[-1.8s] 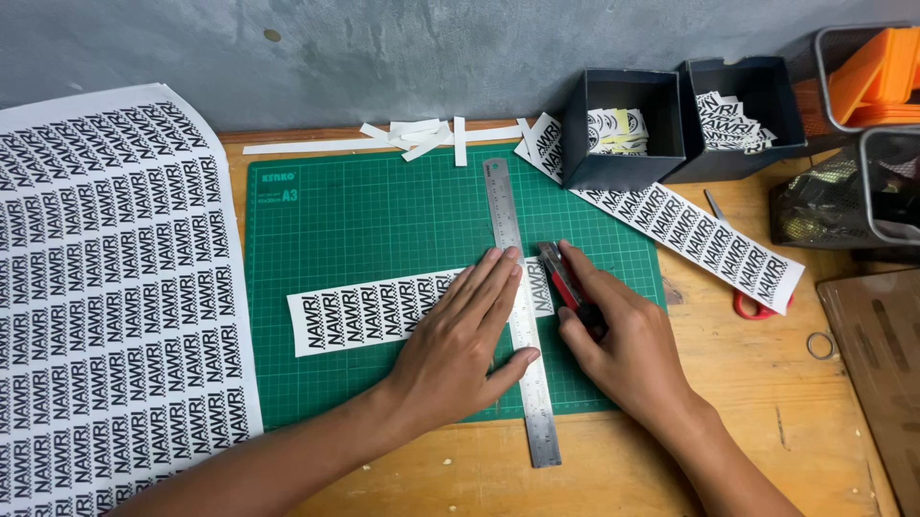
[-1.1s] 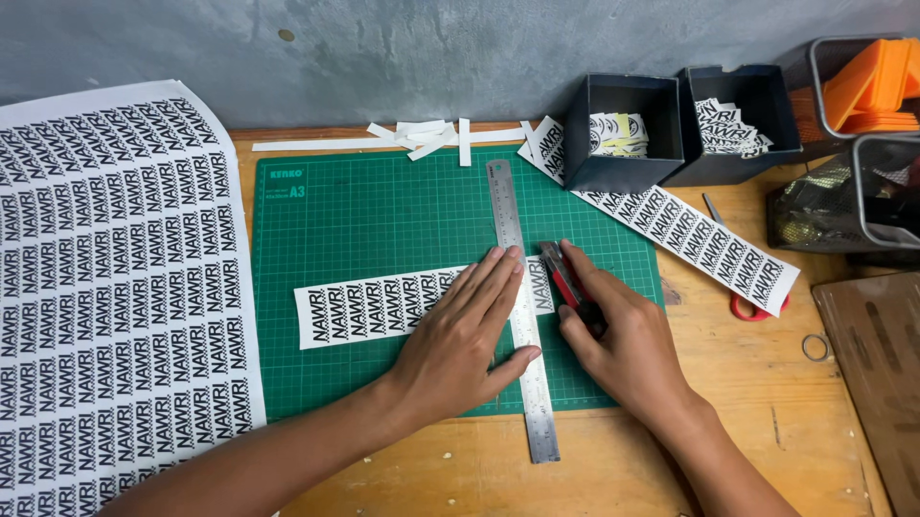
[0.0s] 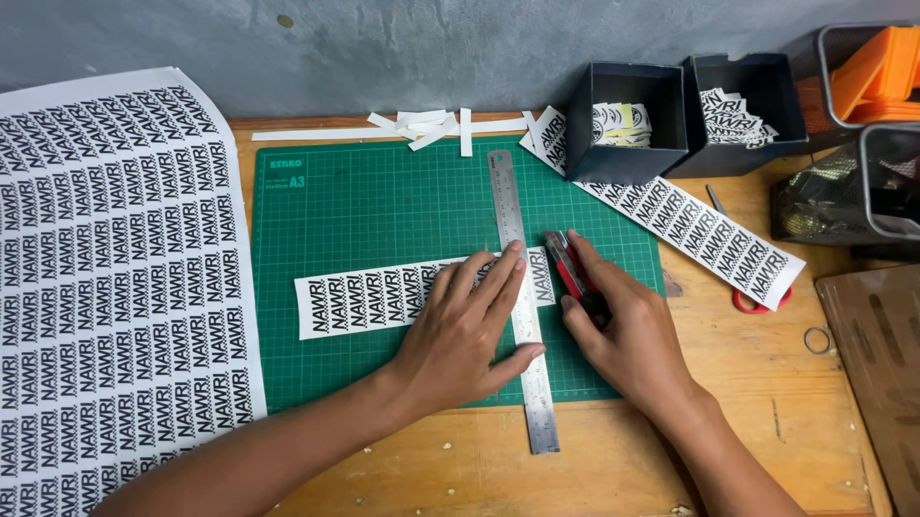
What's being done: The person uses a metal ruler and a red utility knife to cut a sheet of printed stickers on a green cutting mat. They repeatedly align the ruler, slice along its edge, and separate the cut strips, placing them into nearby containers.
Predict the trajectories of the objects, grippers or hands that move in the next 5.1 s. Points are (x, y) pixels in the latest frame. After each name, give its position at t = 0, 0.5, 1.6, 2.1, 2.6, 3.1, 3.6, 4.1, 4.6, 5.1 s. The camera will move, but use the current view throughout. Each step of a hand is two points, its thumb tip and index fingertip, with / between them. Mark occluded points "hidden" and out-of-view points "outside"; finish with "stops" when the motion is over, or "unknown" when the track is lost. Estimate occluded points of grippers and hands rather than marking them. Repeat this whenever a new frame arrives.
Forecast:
red utility knife: (572, 274) (571, 275) (571, 273) (574, 271) (575, 270) (553, 287) (541, 278) (550, 323) (554, 336) (575, 331)
strip of NAWRI stickers: (421, 293) (420, 293) (418, 294) (419, 293) (425, 292) (399, 307) (390, 307) (387, 311) stops
single NAWRI sticker: hidden hidden hidden hidden hidden hidden hidden (475, 349) (475, 349) (536, 318)
left hand: (543, 347)/(524, 265) (545, 346)/(524, 264) (544, 345)/(523, 276) (545, 347)/(525, 284) (539, 345)/(525, 286) (536, 348)/(522, 289) (538, 349)/(518, 294) (539, 345)/(522, 288) (541, 348)/(523, 290) (540, 347)/(557, 291)
right hand: (565, 300)/(568, 232) (565, 300)/(567, 232) (569, 303)/(572, 235) (569, 301)/(582, 242) (568, 299)/(577, 236) (558, 314)/(558, 254) (558, 319)/(550, 254) (568, 372)/(560, 305) (568, 388)/(567, 314) (586, 361)/(568, 287)

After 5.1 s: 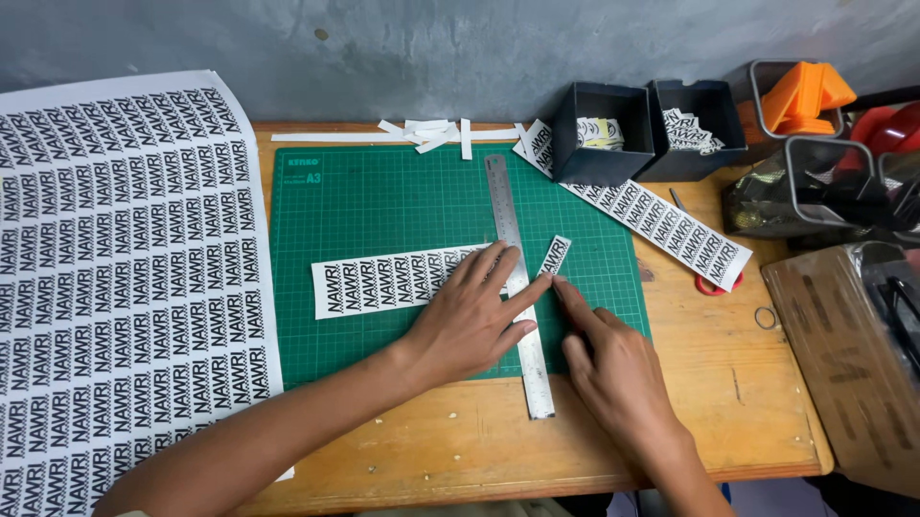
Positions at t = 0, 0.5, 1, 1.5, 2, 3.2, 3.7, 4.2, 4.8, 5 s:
red utility knife: (566, 312) (585, 284) (714, 177) (676, 224) (568, 251) (561, 257) (558, 257) (563, 256) stops
strip of NAWRI stickers: (415, 279) (422, 270) (422, 270) (422, 270) (430, 284) (464, 259) stops
single NAWRI sticker: (553, 257) (585, 231) (737, 107) (707, 119) hidden hidden hidden hidden hidden hidden
left hand: (536, 324)/(551, 274) (536, 306)/(572, 244) (649, 207)/(698, 135) (582, 246)/(629, 180) (517, 316)/(502, 245) (538, 303)/(522, 240) (542, 311)/(525, 236) (541, 314)/(527, 236) (543, 314)/(527, 247) (543, 314)/(527, 246)
right hand: (577, 337)/(560, 273) (596, 314)/(579, 242) (712, 190)/(706, 133) (665, 246)/(659, 187) (567, 273)/(559, 213) (565, 280)/(556, 225) (564, 280)/(553, 226) (566, 279)/(557, 222) (572, 279)/(573, 220) (571, 278)/(572, 221)

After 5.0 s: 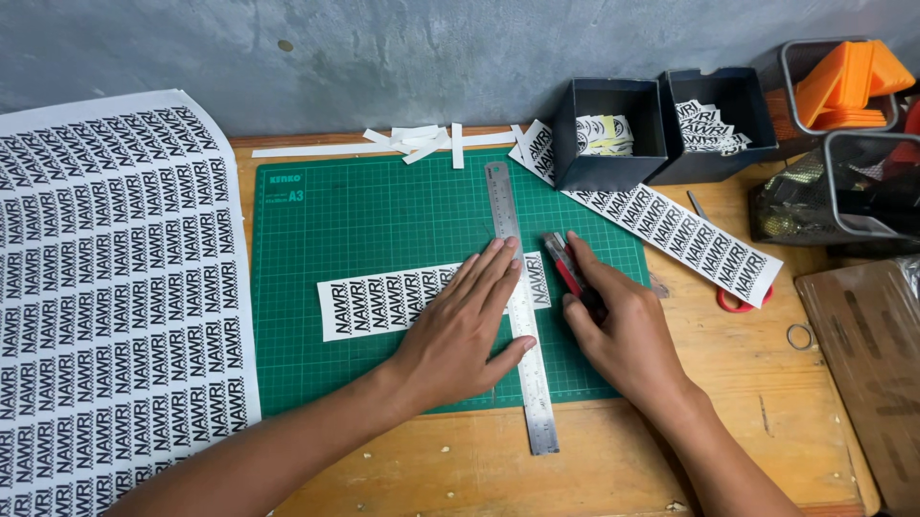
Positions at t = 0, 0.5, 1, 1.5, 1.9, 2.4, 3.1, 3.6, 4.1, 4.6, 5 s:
red utility knife: (568, 274) (567, 275) (566, 276) (566, 276) (564, 276) (562, 278) (565, 278) (574, 270) (575, 267) (583, 286) (585, 274)

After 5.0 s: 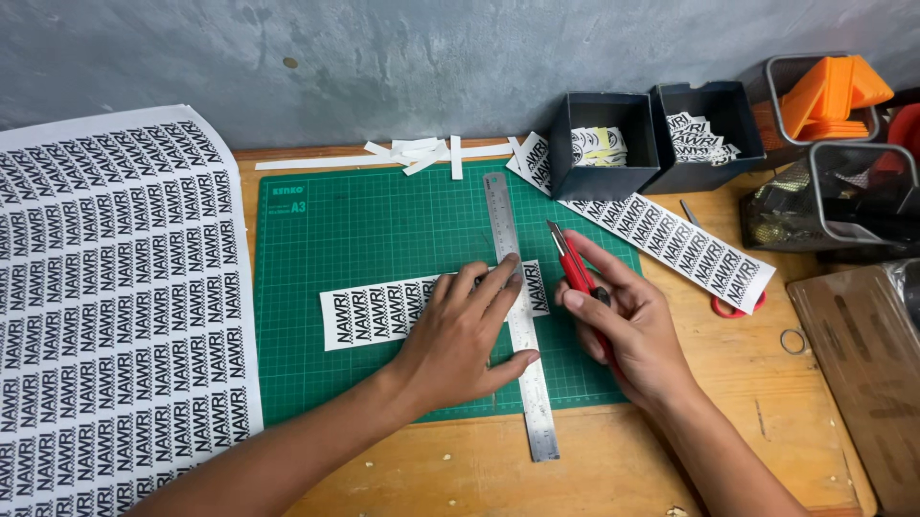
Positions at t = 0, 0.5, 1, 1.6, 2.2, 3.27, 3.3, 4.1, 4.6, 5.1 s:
red utility knife: (581, 281) (579, 271) (584, 268) (578, 271) (551, 295) (531, 281) (532, 281) (551, 344) (561, 333) (561, 331)
strip of NAWRI stickers: (430, 304) (431, 304) (432, 304) (433, 305) (434, 313) (408, 318) (407, 319) (403, 321) (419, 321) (425, 331)
single NAWRI sticker: hidden hidden hidden hidden hidden hidden hidden (547, 288) (549, 271) (548, 265)
left hand: (533, 354)/(519, 282) (534, 355)/(518, 283) (534, 356)/(519, 284) (543, 371)/(518, 286) (543, 374)/(520, 286) (537, 376)/(515, 290) (537, 376)/(514, 290) (544, 371)/(518, 287) (544, 369)/(540, 290) (545, 367)/(542, 289)
right hand: (566, 298)/(568, 234) (565, 294)/(575, 237) (564, 293)/(576, 236) (571, 293)/(576, 244) (554, 326)/(553, 268) (557, 319)/(539, 260) (557, 320)/(539, 261) (564, 390)/(561, 318) (567, 363)/(555, 295) (567, 353)/(550, 287)

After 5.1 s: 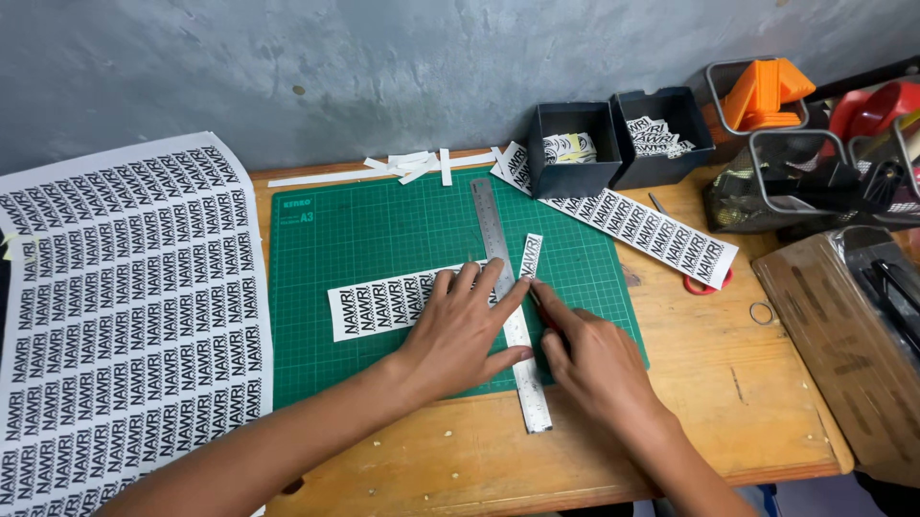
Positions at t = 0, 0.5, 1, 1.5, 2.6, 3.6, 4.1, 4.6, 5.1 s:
red utility knife: (546, 316) (553, 309) (593, 287) (668, 170) (545, 260) stops
strip of NAWRI stickers: (420, 300) (421, 302) (410, 289) (410, 289) (439, 290) (439, 269) stops
single NAWRI sticker: (530, 256) (533, 258) (589, 220) (668, 129) hidden hidden hidden hidden hidden
left hand: (534, 350)/(527, 278) (524, 352)/(523, 271) (550, 330)/(578, 232) (632, 220)/(651, 127) (516, 323)/(505, 259) (517, 330)/(506, 257) (520, 332)/(509, 258) stops
right hand: (553, 335)/(535, 277) (559, 333)/(547, 283) (599, 308)/(581, 251) (673, 183)/(666, 133) (536, 282)/(548, 225) (527, 291)/(544, 225) stops

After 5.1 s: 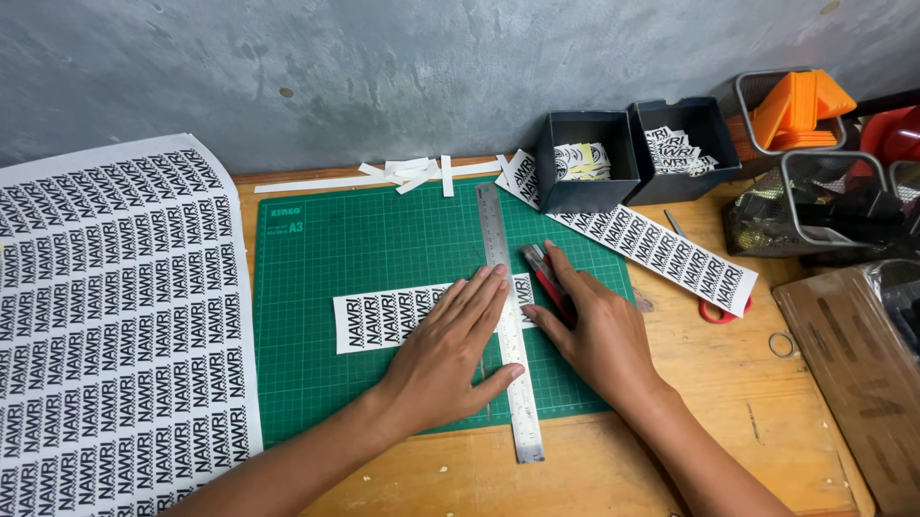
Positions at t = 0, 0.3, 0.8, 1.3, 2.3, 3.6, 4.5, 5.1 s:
red utility knife: (548, 283) (548, 283) (549, 282) (558, 277) (555, 280) (554, 280) (570, 274) (529, 303)
left hand: (524, 367)/(512, 282) (526, 370)/(512, 282) (526, 370)/(516, 288) (526, 369)/(515, 287) (526, 369)/(513, 288) (525, 367)/(511, 287) (524, 373)/(510, 302) (516, 375)/(508, 304)
right hand: (529, 312)/(549, 242) (529, 311)/(549, 242) (532, 312)/(551, 243) (547, 299)/(559, 242) (547, 303)/(556, 243) (546, 303)/(555, 244) (566, 296)/(572, 249) (537, 330)/(532, 277)

